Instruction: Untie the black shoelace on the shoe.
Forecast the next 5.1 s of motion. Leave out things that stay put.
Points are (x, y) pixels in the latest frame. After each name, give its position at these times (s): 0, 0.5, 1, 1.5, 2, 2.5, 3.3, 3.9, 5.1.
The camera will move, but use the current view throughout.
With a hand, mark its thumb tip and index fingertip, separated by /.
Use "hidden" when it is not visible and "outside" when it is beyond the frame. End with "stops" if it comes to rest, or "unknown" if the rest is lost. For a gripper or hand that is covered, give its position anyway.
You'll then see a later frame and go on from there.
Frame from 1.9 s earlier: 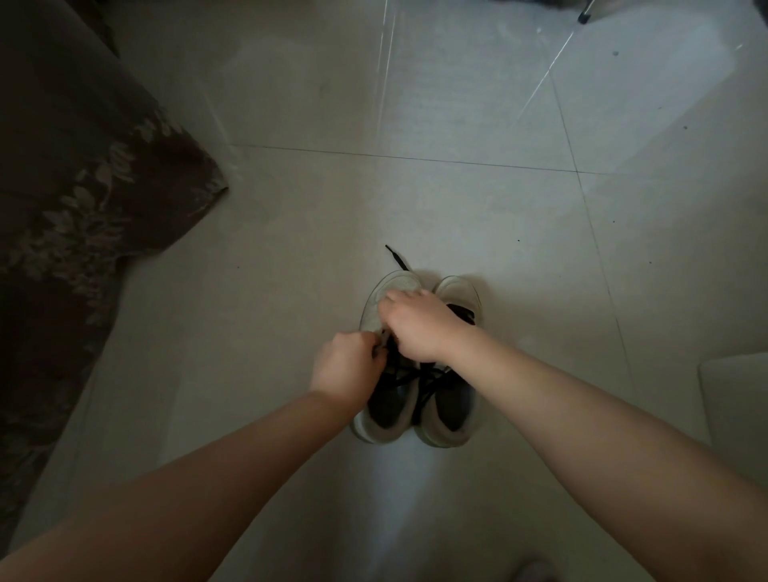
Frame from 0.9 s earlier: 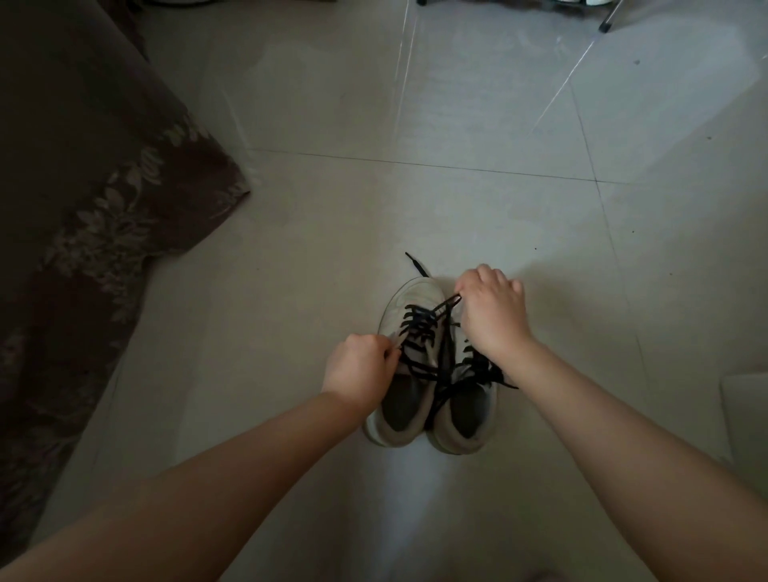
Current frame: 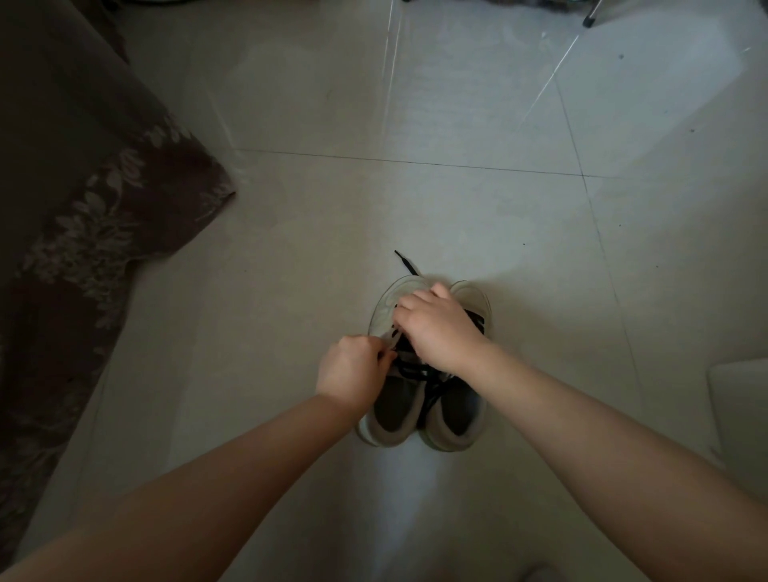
left hand: (392, 344)/(379, 357) (390, 345)/(378, 358) (388, 345)/(374, 362) (390, 346)/(378, 359) (389, 347)/(375, 362) (385, 347)/(382, 345) (363, 313)/(364, 329) (403, 353)/(399, 334) (375, 347)/(381, 329)
right hand: (431, 350)/(413, 337) (416, 315)/(394, 303) (434, 313)/(423, 308) (413, 337)/(387, 335) (469, 310)/(451, 297) (423, 317)/(419, 298) (429, 293)/(431, 285) (420, 341)/(420, 341) (424, 327)/(415, 332)

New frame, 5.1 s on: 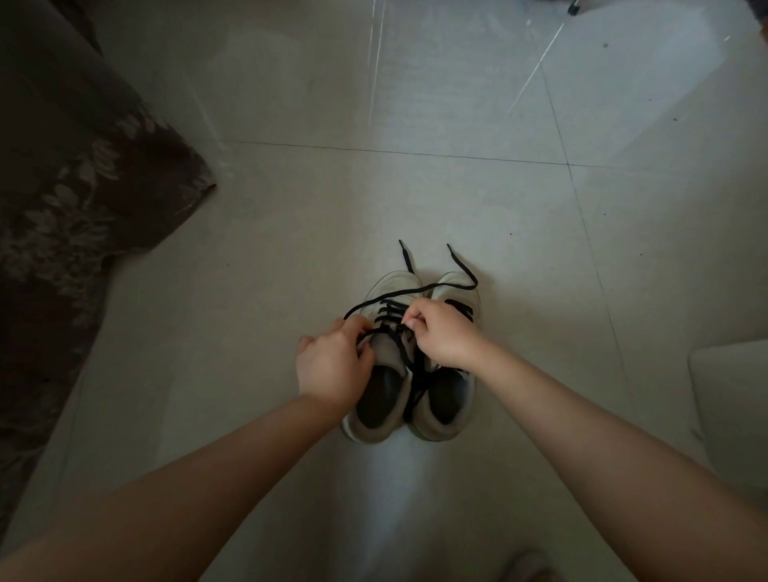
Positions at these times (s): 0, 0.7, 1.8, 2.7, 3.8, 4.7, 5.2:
left hand: (361, 339)/(367, 321) (409, 382)/(394, 382) (403, 372)/(384, 369) (395, 357)/(385, 354) stops
right hand: (410, 318)/(402, 323) (411, 344)/(414, 341) (398, 326)/(392, 322) (417, 311)/(406, 310) (396, 312)/(403, 316) (449, 281)/(444, 257) (422, 327)/(403, 314)

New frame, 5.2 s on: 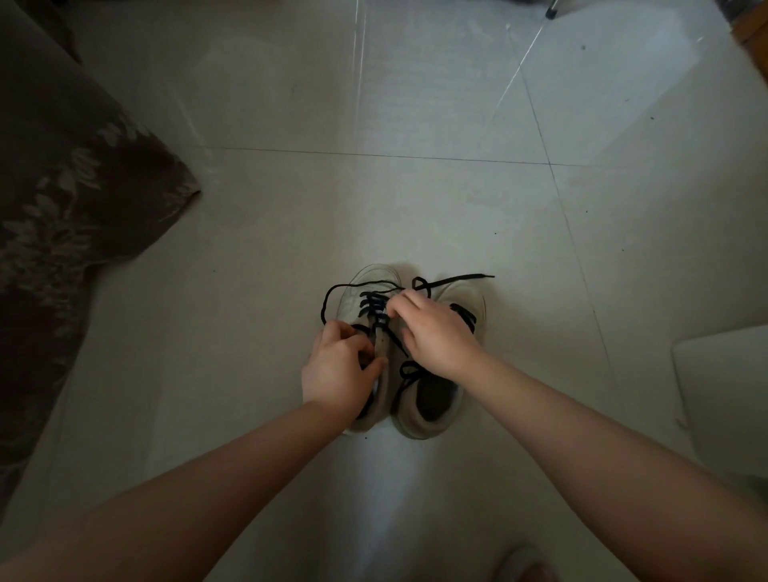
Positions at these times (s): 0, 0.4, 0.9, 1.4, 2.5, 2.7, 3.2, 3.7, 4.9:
white sneaker: (368, 348) (368, 349) (367, 348) (369, 350) (369, 353) (370, 353) (372, 352) (377, 356) (381, 358)
left hand: (383, 354)/(370, 357) (383, 353)/(372, 355) (384, 354)/(372, 355) (388, 356)/(374, 344) (342, 334)/(355, 326) (347, 338)/(360, 321) (347, 337)/(345, 322) (353, 338)/(358, 323) (363, 339)/(378, 321)
right hand: (408, 327)/(390, 315) (422, 299)/(418, 299) (398, 332)/(388, 320) (418, 299)/(407, 285) (381, 330)/(379, 320) (367, 324)/(374, 318) (365, 335)/(369, 318) (374, 330)/(377, 330) (385, 256)/(382, 272)

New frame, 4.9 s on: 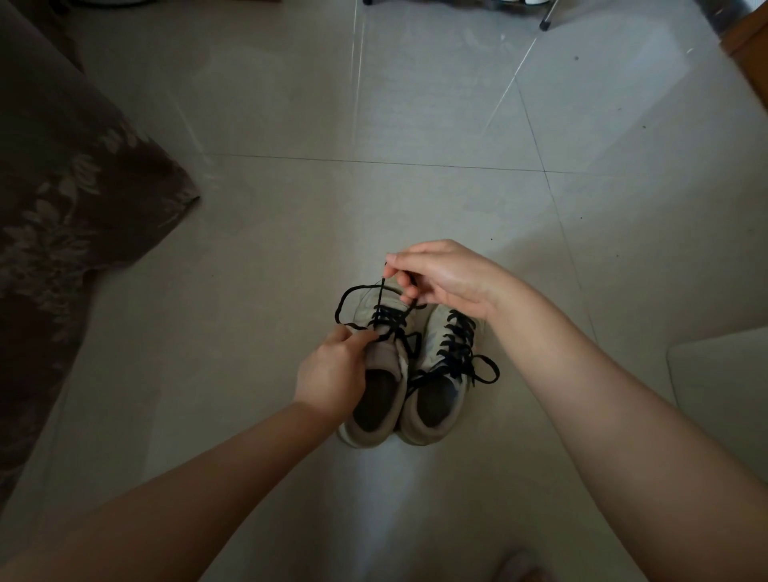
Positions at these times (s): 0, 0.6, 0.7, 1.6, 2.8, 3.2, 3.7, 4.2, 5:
black shoelace: (385, 314) (381, 316) (376, 320) (376, 314) (379, 312) (381, 309) (384, 312) (385, 311) (405, 299)
left hand: (361, 343)/(376, 325) (364, 298)/(373, 311) (345, 285)/(356, 296) (347, 307)/(343, 304) (357, 346)/(360, 319) (355, 345)/(357, 320) (353, 344)/(358, 320) (355, 345)/(358, 321) (411, 272)/(412, 289)
right hand: (383, 261)/(380, 276) (394, 263)/(376, 264) (389, 304)/(372, 303) (382, 306)/(384, 305) (405, 290)/(398, 333) (413, 286)/(407, 301) (448, 256)/(452, 275) (456, 244)/(451, 262) (456, 262)/(464, 249)

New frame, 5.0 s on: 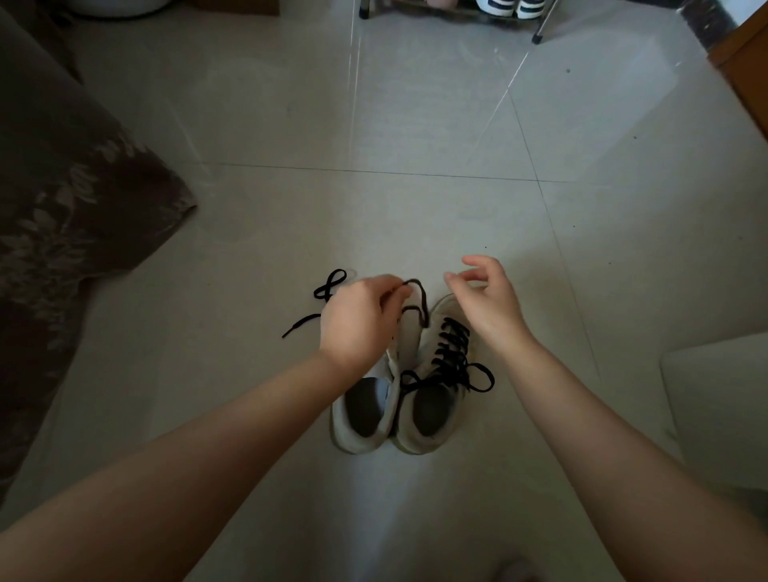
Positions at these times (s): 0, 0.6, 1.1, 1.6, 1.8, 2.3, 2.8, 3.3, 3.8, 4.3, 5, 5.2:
white sneaker: (368, 367) (368, 366) (368, 365) (366, 368) (366, 369) (362, 374) (366, 387) (367, 382) stops
black shoelace: (398, 307) (396, 323) (383, 324) (367, 326) (360, 331) (358, 344) (372, 342) (376, 337) (376, 333) (381, 331) (366, 337) (379, 332)
left hand: (405, 280)/(405, 297) (370, 344)/(361, 328) (362, 340)/(356, 321) (361, 346)/(351, 346) (363, 348)/(345, 330) (365, 354)/(347, 350) (352, 364)/(342, 363) (347, 365)/(344, 359) (352, 362)/(348, 365) (355, 363)/(350, 362) (358, 365)/(350, 360) (356, 358)/(349, 359)
right hand: (449, 270)/(458, 257) (463, 244)/(443, 242) (412, 337)/(430, 360) (373, 311)/(370, 311) (359, 322)/(347, 326) (372, 333)/(361, 325) (377, 333)/(379, 345) (401, 312)/(399, 318) (410, 282)/(406, 289) (429, 266)/(417, 274) (368, 324)/(360, 322) (387, 305)/(382, 306)

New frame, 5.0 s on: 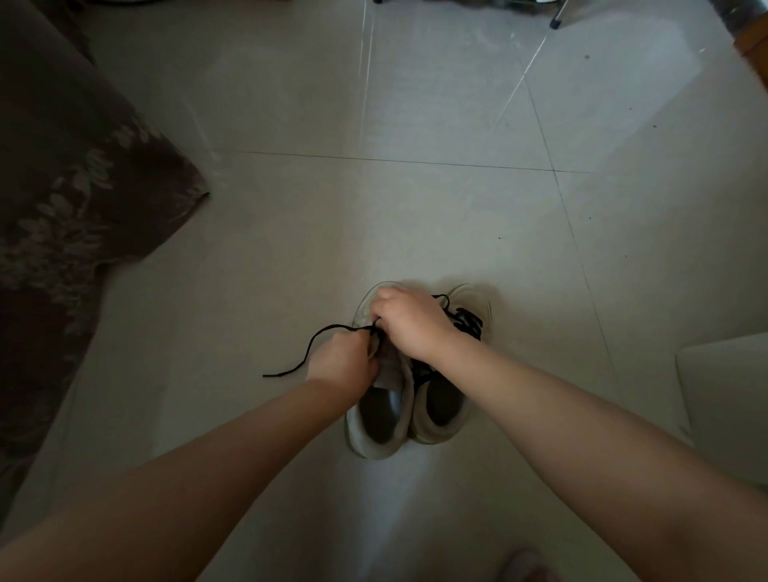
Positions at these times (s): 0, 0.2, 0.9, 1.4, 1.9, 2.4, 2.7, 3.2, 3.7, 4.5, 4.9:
black shoelace: (378, 326) (392, 322) (389, 325) (403, 324) (395, 324) (445, 307) (407, 322) (402, 323) (392, 323) stops
left hand: (371, 353)/(362, 349) (368, 347)/(361, 348) (389, 357)/(364, 351) (390, 363)/(404, 342) (369, 353)/(362, 349) (361, 346)/(360, 351) (389, 348)/(387, 339) (407, 343)/(399, 341) (335, 324)/(341, 328) (415, 356)/(393, 383) (401, 357)/(400, 373)
right hand: (381, 313)/(372, 311) (401, 295)/(395, 295) (393, 314)/(387, 314) (407, 317)/(403, 317) (393, 309)/(387, 312) (493, 221)/(487, 213) (421, 297)/(410, 293) (425, 325)/(425, 316) (411, 324)/(411, 320) (411, 335)/(414, 342) (408, 332)/(407, 334)

